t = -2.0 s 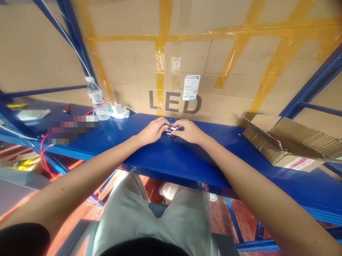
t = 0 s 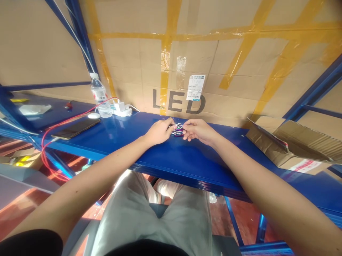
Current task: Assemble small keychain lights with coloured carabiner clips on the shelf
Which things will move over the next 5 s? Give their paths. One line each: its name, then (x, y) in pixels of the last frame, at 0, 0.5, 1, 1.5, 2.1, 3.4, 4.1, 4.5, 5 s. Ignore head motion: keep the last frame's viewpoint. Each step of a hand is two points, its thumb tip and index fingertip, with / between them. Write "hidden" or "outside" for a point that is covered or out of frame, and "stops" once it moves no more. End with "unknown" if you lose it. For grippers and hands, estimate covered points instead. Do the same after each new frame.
left hand: (176, 126)/(174, 129) (176, 128)/(174, 130) (175, 127)/(174, 129) (175, 131)/(174, 132) (173, 128)/(171, 130) (174, 128)/(174, 129) (177, 131)/(175, 132) (177, 132)/(176, 133) (176, 132)/(175, 136)
right hand: (180, 127)/(183, 128) (180, 125)/(183, 125) (183, 126)/(183, 127) (189, 131)/(184, 133) (188, 137)/(183, 135) (183, 129)/(181, 127) (179, 133)/(181, 137) (182, 136)/(184, 139) (183, 135)/(186, 139)

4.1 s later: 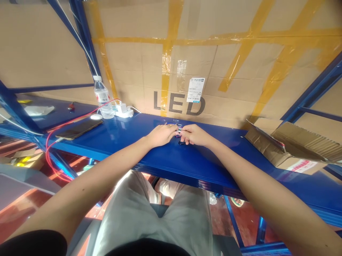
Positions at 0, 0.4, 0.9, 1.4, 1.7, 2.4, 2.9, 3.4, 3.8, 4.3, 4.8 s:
left hand: (178, 132)/(176, 133) (177, 133)/(176, 134) (177, 133)/(176, 136) (177, 134)/(174, 139) (176, 132)/(172, 139) (177, 128)/(172, 136) (175, 126)/(171, 133) (181, 134)/(175, 133) (177, 132)/(176, 133) stops
right hand: (180, 134)/(182, 137) (182, 137)/(185, 140) (184, 136)/(186, 139) (184, 137)/(186, 140) (183, 135)/(188, 138) (181, 130)/(181, 137) (184, 127)/(179, 132) (184, 131)/(186, 138) (183, 133)/(187, 139) (183, 132)/(187, 137) (187, 136)/(190, 140)

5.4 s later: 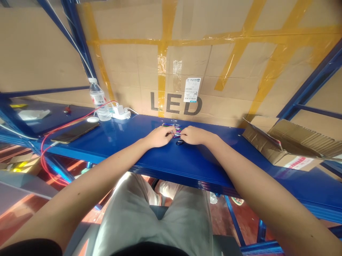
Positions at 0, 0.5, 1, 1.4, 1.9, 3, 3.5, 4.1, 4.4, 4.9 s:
black clip: (180, 142) (180, 142) (183, 141) (186, 141) stops
black light barrel: hidden hidden hidden (166, 133) hidden hidden hidden hidden hidden (150, 133)
left hand: (172, 134)/(175, 136) (172, 134)/(173, 136) (171, 134)/(171, 135) (170, 134)/(170, 135) (168, 137)/(170, 141) (164, 136)/(169, 141) (161, 135)/(166, 140) (157, 134)/(163, 137) (160, 126)/(163, 127) (155, 126)/(152, 128)
right hand: (182, 136)/(186, 142) (186, 136)/(180, 139) unknown

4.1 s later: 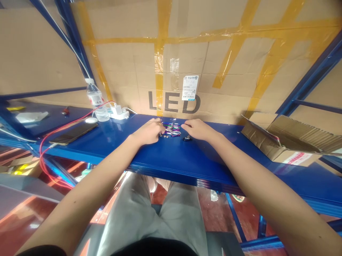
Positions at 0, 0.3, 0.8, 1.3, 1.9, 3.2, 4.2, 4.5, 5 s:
left hand: (156, 133)/(162, 137) (158, 126)/(162, 126) (154, 126)/(151, 128) (156, 129)/(151, 132) (156, 125)/(155, 128) (165, 122)/(166, 120) (169, 129)/(171, 127) (170, 129)/(173, 127) (169, 131)/(169, 132)
right hand: (182, 125)/(186, 132) (183, 126)/(186, 132) (184, 128)/(185, 133) (184, 130)/(185, 134) (183, 130)/(184, 134) (173, 130)/(172, 127) (171, 126)/(173, 127) (172, 130)/(178, 132) (176, 131)/(181, 134)

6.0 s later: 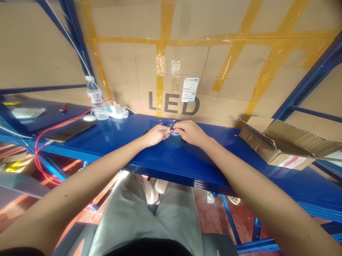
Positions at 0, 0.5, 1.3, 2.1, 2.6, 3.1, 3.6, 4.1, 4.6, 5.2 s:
pink clip: hidden hidden hidden hidden (182, 135) (185, 142) stops
left hand: (173, 128)/(166, 138) (175, 128)/(170, 134) (173, 130)/(171, 132) (174, 130)/(173, 132) (171, 125)/(170, 128) (172, 126)/(171, 130) (172, 127)/(171, 131) (174, 130)/(173, 132) (178, 131)/(173, 135) (173, 127)/(170, 126)
right hand: (175, 129)/(175, 135) (176, 132)/(179, 137) (175, 128)/(176, 126) (178, 131)/(177, 131) (182, 133)/(180, 135) (184, 140)/(188, 139) (185, 147)/(188, 144) (183, 136)/(186, 136) (176, 131)/(175, 132) (186, 134)/(183, 137)

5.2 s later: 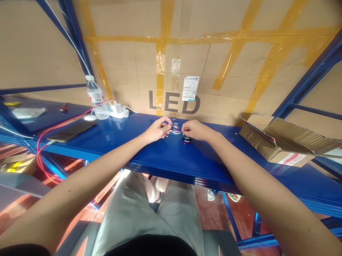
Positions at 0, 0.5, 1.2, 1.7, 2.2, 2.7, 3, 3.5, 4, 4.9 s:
bunch of coloured keychain light parts: (174, 128) (170, 129) (167, 127) stops
left hand: (174, 126)/(171, 125) (172, 124)/(166, 123) (163, 133)/(164, 133) (161, 137)/(162, 137) (162, 138)/(162, 137) (162, 137)/(162, 137) (162, 135)/(162, 135) (163, 138)/(165, 139) (166, 137)/(164, 140) (161, 135)/(163, 135)
right hand: (187, 133)/(184, 135) (176, 130)/(175, 131) (174, 134)/(172, 135) (173, 136)/(170, 138) (173, 136)/(170, 139) (174, 136)/(172, 139) (176, 136)/(174, 139) (177, 137)/(176, 140) (177, 135)/(178, 138) (171, 132)/(171, 134)

